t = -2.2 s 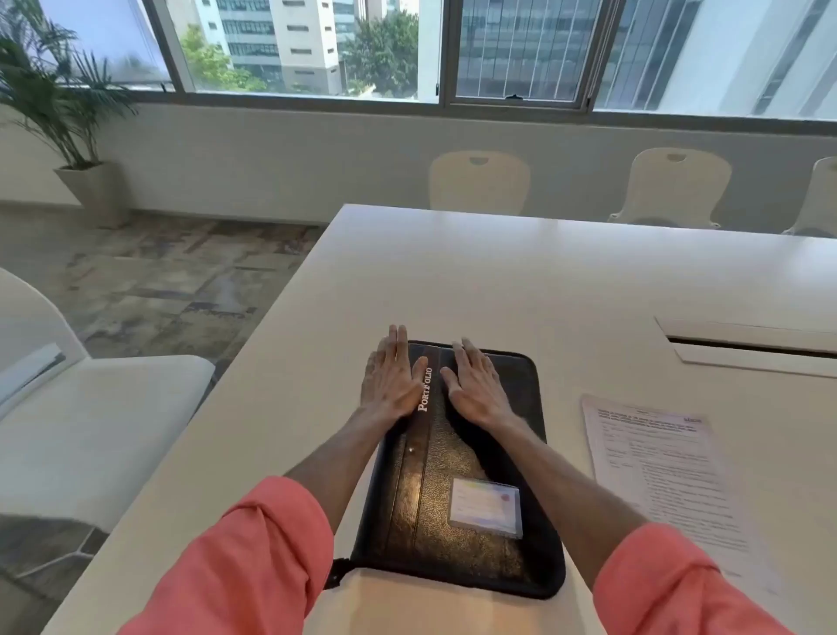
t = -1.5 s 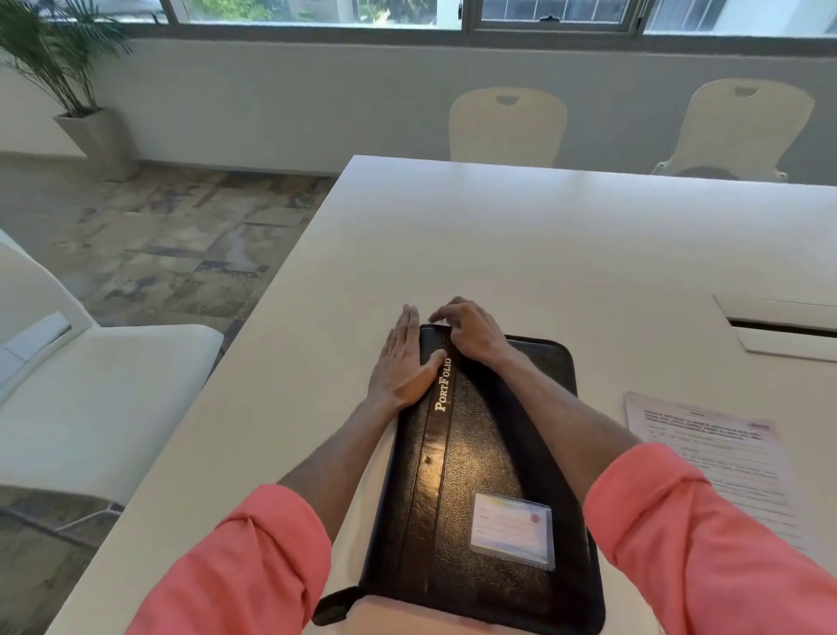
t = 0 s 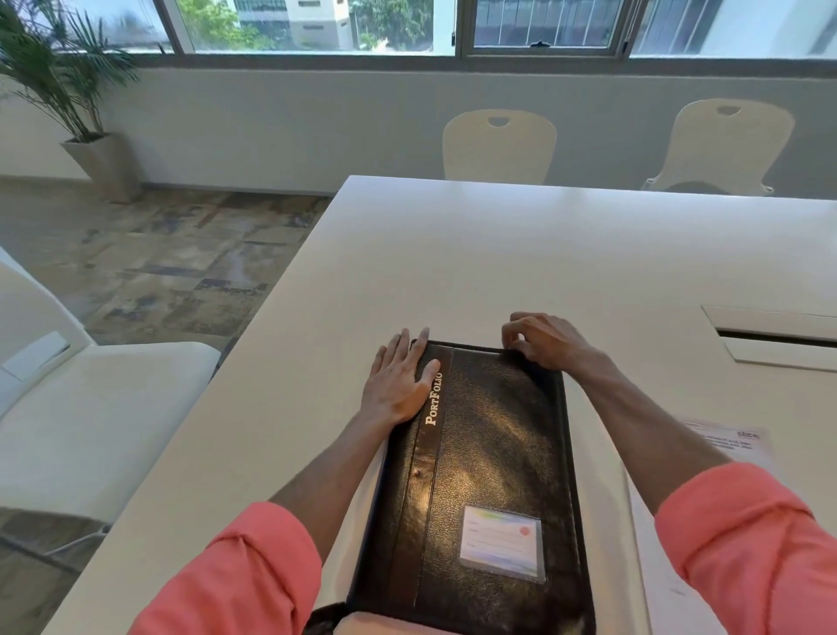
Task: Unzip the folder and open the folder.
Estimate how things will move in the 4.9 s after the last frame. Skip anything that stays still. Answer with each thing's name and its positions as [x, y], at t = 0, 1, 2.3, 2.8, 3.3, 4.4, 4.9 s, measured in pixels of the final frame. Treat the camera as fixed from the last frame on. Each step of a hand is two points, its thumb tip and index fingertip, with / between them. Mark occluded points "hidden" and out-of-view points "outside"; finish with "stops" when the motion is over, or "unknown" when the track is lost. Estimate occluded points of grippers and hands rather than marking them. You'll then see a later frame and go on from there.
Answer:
black zippered portfolio folder: [477, 491] [469, 475] [482, 471] stops
left hand: [434, 360]/[423, 325] [437, 364]/[420, 330] [485, 424]/[480, 380] [457, 454]/[449, 409] [433, 501]/[434, 445] [434, 500]/[430, 440] [434, 498]/[430, 438]
right hand: [508, 343]/[509, 349] [577, 401]/[570, 402] [599, 526]/[597, 530] [612, 572]/[604, 576] [606, 584]/[607, 589] outside outside

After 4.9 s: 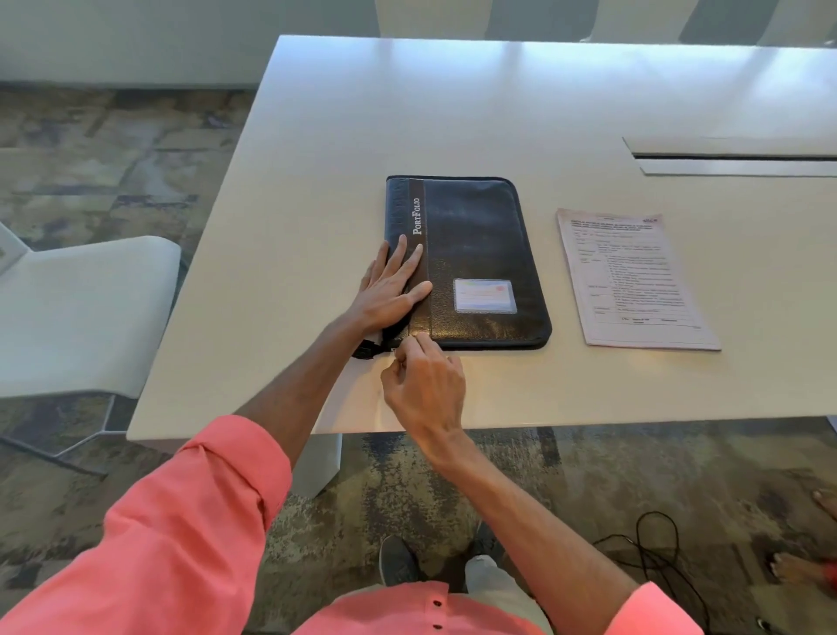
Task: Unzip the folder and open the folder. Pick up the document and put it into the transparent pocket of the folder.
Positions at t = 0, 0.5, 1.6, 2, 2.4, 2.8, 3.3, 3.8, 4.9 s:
black zippered portfolio folder: [462, 261] [463, 260] [476, 259] [476, 240] [439, 248] [411, 251] [397, 260] [392, 271] [390, 265]
left hand: [428, 284]/[418, 246] [430, 286]/[409, 240] [446, 280]/[407, 237] [451, 200]/[426, 172] [389, 97]/[404, 85] [288, 188]/[277, 132] [271, 219]/[235, 191] [288, 259]/[251, 240] [561, 244]/[537, 207]
right hand: [400, 369]/[401, 364] [384, 364]/[388, 375] [551, 277]/[552, 278] [540, 173]/[530, 202] [410, 162]/[396, 152] [340, 245]/[343, 199] [380, 280]/[382, 244] [395, 271]/[407, 241] [620, 248]/[631, 228]

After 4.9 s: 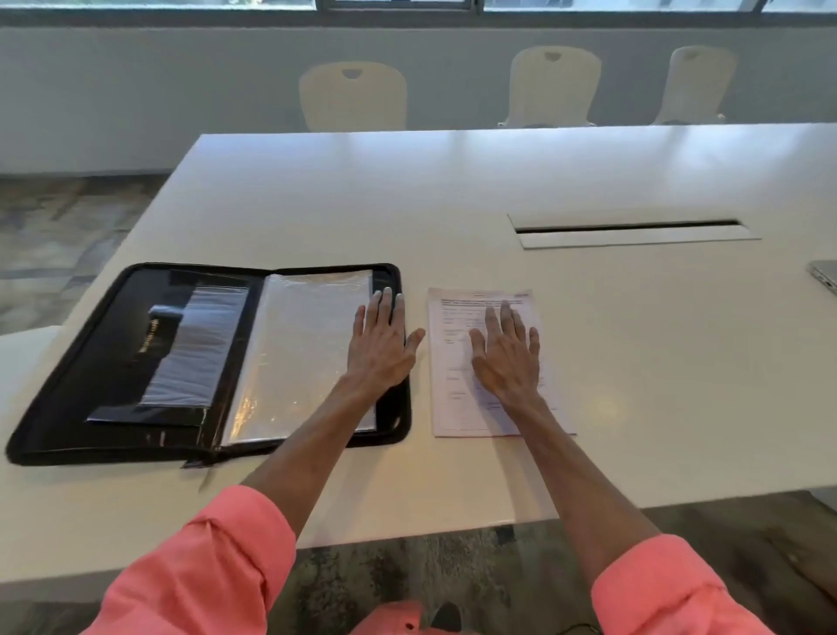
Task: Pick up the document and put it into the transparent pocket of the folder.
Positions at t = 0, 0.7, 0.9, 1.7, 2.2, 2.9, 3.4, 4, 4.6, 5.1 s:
printed paper document: [494, 360] [498, 361] [499, 359] [501, 332] [532, 236] [519, 256] [453, 261] [326, 258] [286, 242] [323, 204]
left hand: [418, 328]/[396, 292] [444, 340]/[434, 335] [447, 340]/[435, 336] [452, 306]/[426, 301] [472, 220]/[482, 213] [467, 266]/[470, 256] [401, 257]/[411, 251] [281, 254]/[293, 250] [250, 237]/[262, 231] [243, 233]/[261, 239]
right hand: [477, 329]/[493, 307] [527, 339]/[542, 341] [527, 337]/[537, 342] [527, 321]/[525, 306] [570, 248]/[570, 231] [549, 294]/[546, 279] [495, 252]/[481, 251] [365, 245]/[357, 244] [326, 242]/[328, 244] [360, 218]/[361, 218]

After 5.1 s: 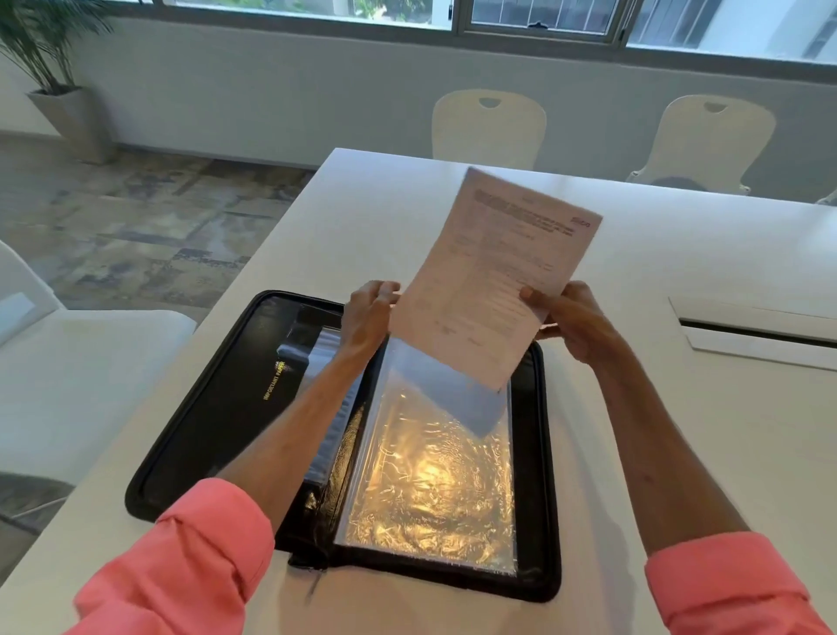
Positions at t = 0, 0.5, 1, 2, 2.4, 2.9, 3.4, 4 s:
printed paper document: [494, 275] [571, 253] [566, 257] [511, 228] [497, 243] [488, 266] [488, 274] [484, 276]
left hand: [390, 285]/[403, 291] [439, 366]/[447, 344] [438, 372]/[445, 343] [440, 376]/[469, 340] [442, 375]/[462, 330] [441, 364]/[455, 320] [414, 324]/[412, 327] [399, 321]/[401, 316]
right hand: [524, 292]/[520, 290] [577, 285]/[584, 276] [572, 287]/[579, 278] [529, 260]/[529, 259] [519, 268]/[517, 269] [515, 278]/[513, 275] [513, 284]/[510, 281] [511, 286]/[507, 283]

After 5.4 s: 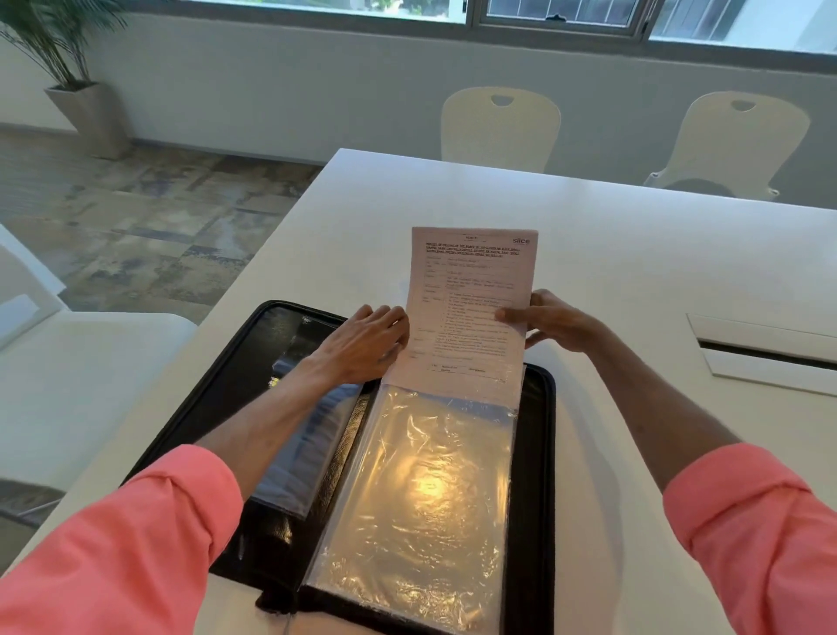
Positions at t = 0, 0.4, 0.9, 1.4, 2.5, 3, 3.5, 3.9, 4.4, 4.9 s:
printed paper document: [464, 317] [476, 329] [463, 341] [462, 334] [455, 370] [452, 384] [442, 425] [434, 454] [429, 476] [431, 487]
left hand: [404, 344]/[404, 335] [463, 360]/[459, 356] [459, 358]/[456, 354] [515, 368]/[506, 363] [453, 361]/[452, 358] [455, 360]/[452, 357] [454, 357]/[451, 354] stops
right hand: [496, 317]/[492, 310] [504, 308]/[499, 302] [499, 319]/[494, 316] [499, 314]/[497, 306] [518, 324]/[505, 306] [494, 311]/[486, 305] [491, 336]/[480, 332] [486, 354]/[477, 353] [475, 376]/[475, 377] [473, 369]/[472, 370]

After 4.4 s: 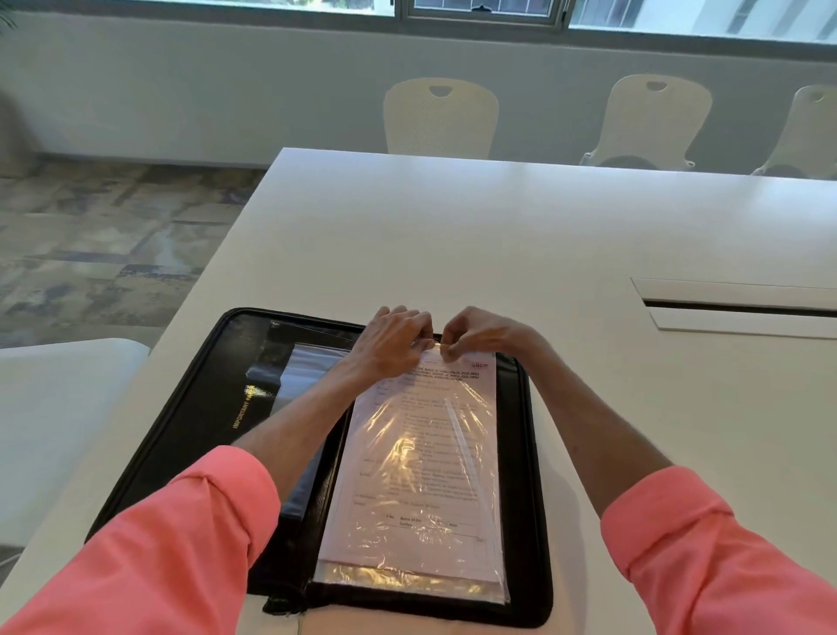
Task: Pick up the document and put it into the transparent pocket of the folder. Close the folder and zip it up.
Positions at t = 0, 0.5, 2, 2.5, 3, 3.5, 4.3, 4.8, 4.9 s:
black zippered portfolio folder: [330, 456] [330, 456] [330, 456] [335, 458] [319, 477] [335, 500] [449, 461] [442, 445] [442, 445]
left hand: [430, 337]/[424, 334] [430, 337]/[424, 333] [293, 427]/[275, 385] [177, 433]/[148, 399] [107, 382]/[140, 382] [231, 379]/[256, 320] [426, 481]/[436, 425] [430, 461]/[424, 406] [430, 462]/[424, 406]
right hand: [450, 357]/[450, 358] [448, 350]/[446, 352] [336, 427]/[341, 384] [249, 444]/[277, 390] [229, 425]/[260, 388] [316, 353]/[312, 378] [523, 435]/[524, 449] [462, 453]/[488, 415] [463, 453]/[489, 415]

